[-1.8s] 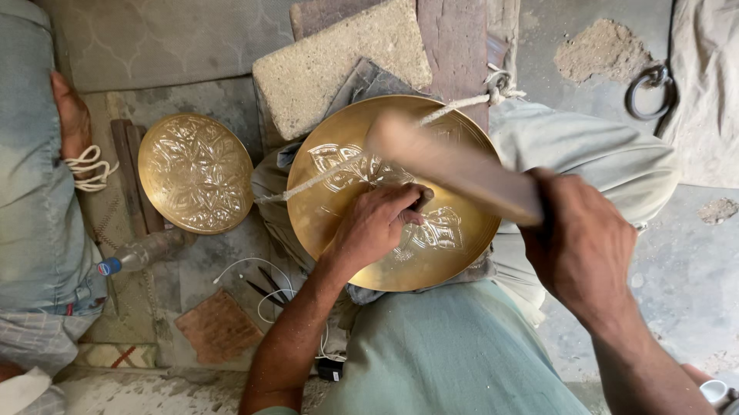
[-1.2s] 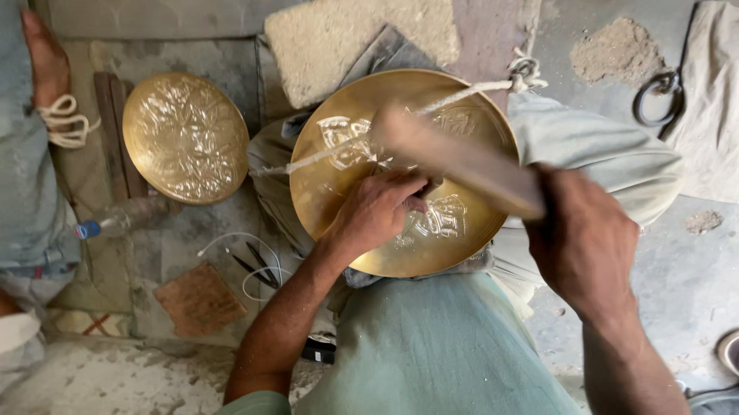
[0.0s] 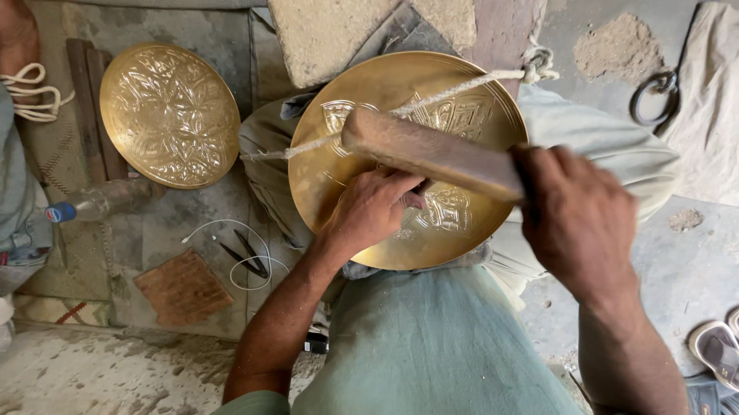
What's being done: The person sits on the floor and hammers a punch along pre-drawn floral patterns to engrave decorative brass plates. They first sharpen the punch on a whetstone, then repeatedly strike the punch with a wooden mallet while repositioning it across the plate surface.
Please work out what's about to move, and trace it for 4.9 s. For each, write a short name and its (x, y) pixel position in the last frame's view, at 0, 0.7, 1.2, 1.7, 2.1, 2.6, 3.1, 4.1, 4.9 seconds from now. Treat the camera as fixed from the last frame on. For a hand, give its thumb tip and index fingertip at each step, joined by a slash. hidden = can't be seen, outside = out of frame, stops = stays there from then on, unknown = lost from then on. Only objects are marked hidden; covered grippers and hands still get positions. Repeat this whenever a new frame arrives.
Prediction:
wooden mallet: (485, 171) (521, 144) (473, 185) (535, 153) (481, 184) (562, 125) (383, 144) (424, 129) (425, 139)
metal engraving punch: (420, 187) (425, 186) (418, 197) (423, 190) (401, 192) (363, 172) (370, 173) (372, 182) (378, 186)
left hand: (404, 195)/(427, 177) (406, 197)/(426, 179) (412, 201)/(428, 182) (412, 201)/(423, 184) (399, 195)/(400, 183) (380, 177)/(367, 172) (386, 176)/(374, 173) (388, 179)/(374, 183) (390, 182)/(379, 187)
right hand: (513, 178)/(522, 151) (514, 175)/(533, 147) (512, 192)/(512, 165) (504, 197)/(525, 164) (516, 208)/(525, 180) (506, 199)/(545, 170) (456, 136)/(430, 98) (439, 112)/(402, 90) (442, 114)/(414, 101)

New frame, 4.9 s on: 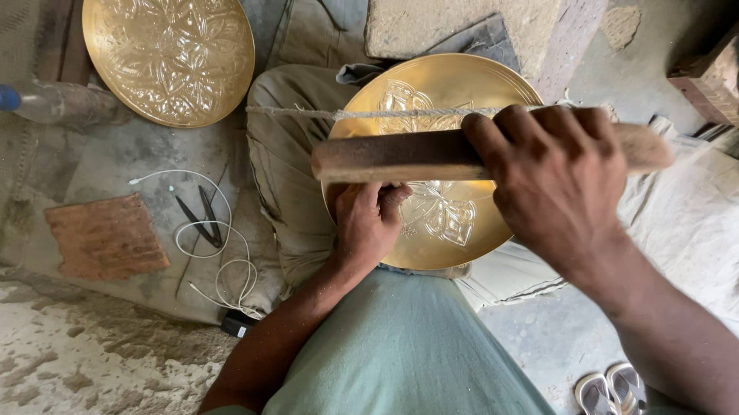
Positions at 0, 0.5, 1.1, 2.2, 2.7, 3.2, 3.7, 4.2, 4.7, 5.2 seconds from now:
wooden mallet: (479, 153) (443, 146) (430, 160) (426, 157) (497, 175) (507, 192) (599, 205) (608, 240) (511, 166) (477, 167)
metal engraving punch: (395, 186) (391, 183) (388, 194) (389, 196) (371, 197) (351, 199) (329, 200) (386, 185) stops
left hand: (407, 185)/(396, 186) (402, 189)/(398, 187) (407, 195)/(397, 193) (408, 202)/(396, 199) (408, 208)/(401, 202) (407, 210)/(397, 206) (355, 205)/(340, 195) (405, 197)/(391, 191) stops
right hand: (502, 136)/(484, 117) (511, 160)/(486, 121) (489, 162)/(469, 134) (490, 165)/(483, 138) (487, 166)/(484, 149) (498, 177)/(500, 167) (539, 247)/(566, 227) (539, 266)/(564, 254) (545, 205)/(562, 175) (528, 159)/(520, 156)

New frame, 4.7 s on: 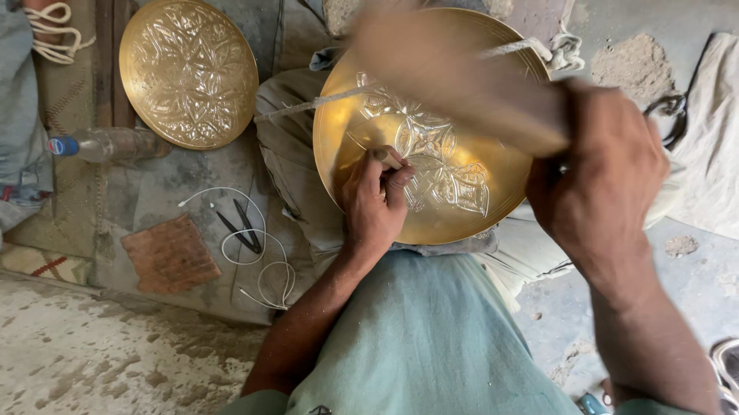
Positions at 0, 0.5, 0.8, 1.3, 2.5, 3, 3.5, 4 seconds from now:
wooden mallet: (508, 104) (471, 114) (503, 121) (493, 131) (666, 151) (568, 144) (603, 137) (562, 130)
metal engraving punch: (389, 159) (392, 156) (399, 169) hidden (471, 144) (474, 152) (467, 156) (461, 152)
left hand: (411, 167)/(400, 166) (414, 167)/(401, 164) (417, 168)/(403, 170) (421, 172)/(408, 175) (467, 165)/(478, 134) (463, 168)/(481, 142) (456, 169)/(469, 150) (455, 170)/(466, 141)
right hand: (557, 140)/(567, 98) (525, 91)/(516, 91) (522, 110)/(519, 99) (534, 119)/(526, 114) (592, 198)/(637, 178) (588, 180)/(601, 151) (579, 186)/(598, 149) (585, 167)/(585, 131)

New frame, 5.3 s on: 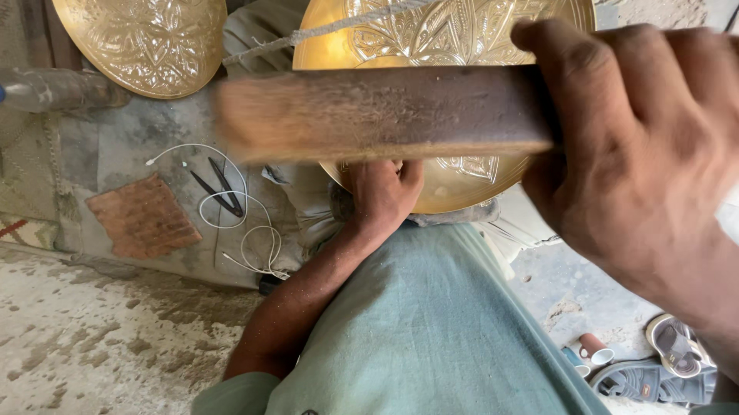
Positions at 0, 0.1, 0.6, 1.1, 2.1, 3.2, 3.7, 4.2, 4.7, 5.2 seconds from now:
wooden mallet: (508, 111) (457, 110) (524, 78) (547, 143) (486, 48) (510, 69) (530, 115) (574, 206) (562, 206) (592, 195)
metal engraving punch: hidden hidden (425, 118) (492, 136) (391, 94) (395, 115) (413, 117) (451, 144) (451, 151) (183, 76)
left hand: (417, 150)/(412, 152) (416, 149)/(410, 156) (443, 132)/(430, 118) (469, 128)/(493, 124) (404, 106)/(394, 103) (401, 114)/(394, 114) (413, 119)/(411, 104) (422, 136)/(448, 139) (419, 138)/(457, 143) (215, 71)/(177, 45)
right hand: (565, 120)/(562, 81) (550, 110)/(556, 81) (602, 117)/(594, 88) (564, 191)/(584, 165) (563, 70)/(549, 29) (549, 67)/(543, 42) (579, 134)/(578, 86) (538, 222)/(570, 196) (532, 218)/(558, 200) (550, 220)/(576, 213)

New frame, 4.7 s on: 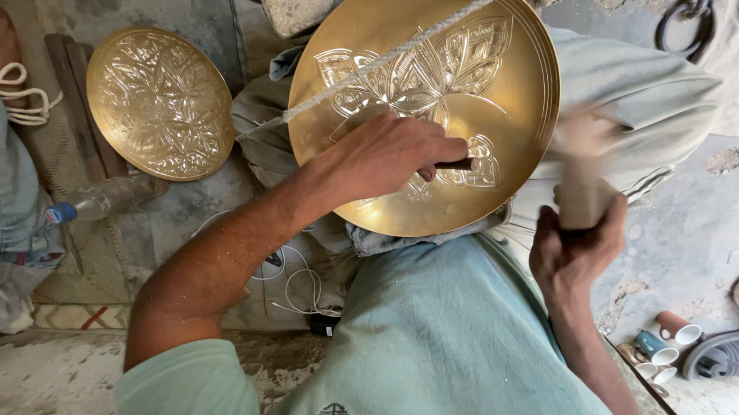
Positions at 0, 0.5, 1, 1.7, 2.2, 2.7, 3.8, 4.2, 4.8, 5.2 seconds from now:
wooden mallet: (581, 190) (615, 169) (529, 229) stops
metal engraving punch: (455, 165) (208, 166) (243, 120) (261, 148) (270, 179) (306, 175) hidden hidden hidden hidden
large partly engraved brass plate: (424, 108) (424, 108) (419, 102) (375, 129) (404, 129) (429, 104) (428, 114) (427, 108) stops
white holding rope: (387, 58) (387, 58) (384, 25) (391, 81) (412, 166) (439, 144) (434, 157) stops
rectangular beige stone slab: (300, 14) (300, 14) (300, 14) (300, 14) (300, 14) (300, 14) outside outside stops
left hand: (422, 161)/(458, 157) (233, 155)/(199, 142) (273, 115)/(263, 104) (275, 152)/(268, 140) (295, 180)/(290, 166) (325, 177)/(313, 166) unknown
right hand: (554, 209)/(574, 187) (578, 203)/(604, 190) (519, 124)/(531, 131) (464, 26)/(499, 3) (529, 145)/(535, 123) (551, 38)/(555, 36) (550, 53)/(549, 62) (575, 137)/(614, 80) (504, 153)/(509, 135) (506, 162)/(508, 144)

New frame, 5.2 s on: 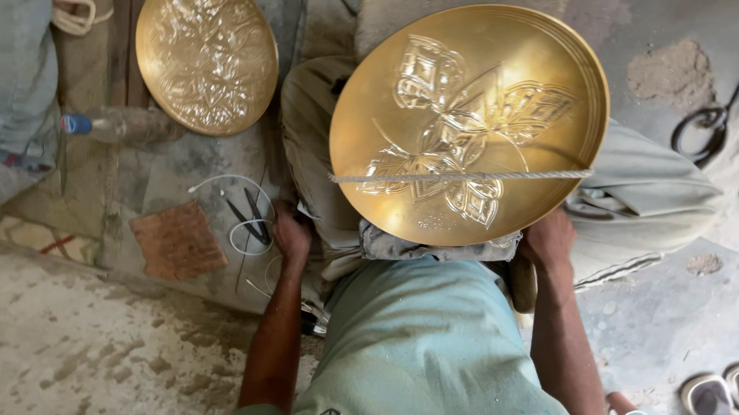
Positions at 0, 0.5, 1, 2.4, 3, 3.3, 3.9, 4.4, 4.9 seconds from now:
wooden mallet: (524, 277) (612, 241) (614, 250) outside outside outside outside outside outside
metal engraving punch: hidden (281, 189) (424, 64) (554, 70) (556, 74) (555, 74) (553, 75) (548, 72) (553, 75)
left hand: (304, 200)/(292, 185) (282, 190)/(275, 180) (440, 91)/(425, 44) (538, 103)/(558, 56) (537, 106)/(567, 58) (540, 102)/(564, 63) (537, 106)/(565, 61) (536, 105)/(554, 60) (538, 103)/(561, 60)
right hand: (515, 209)/(521, 193) (583, 234)/(607, 218) (591, 232)/(615, 233) outside outside outside (701, 149)/(732, 114) outside (696, 150)/(731, 109)

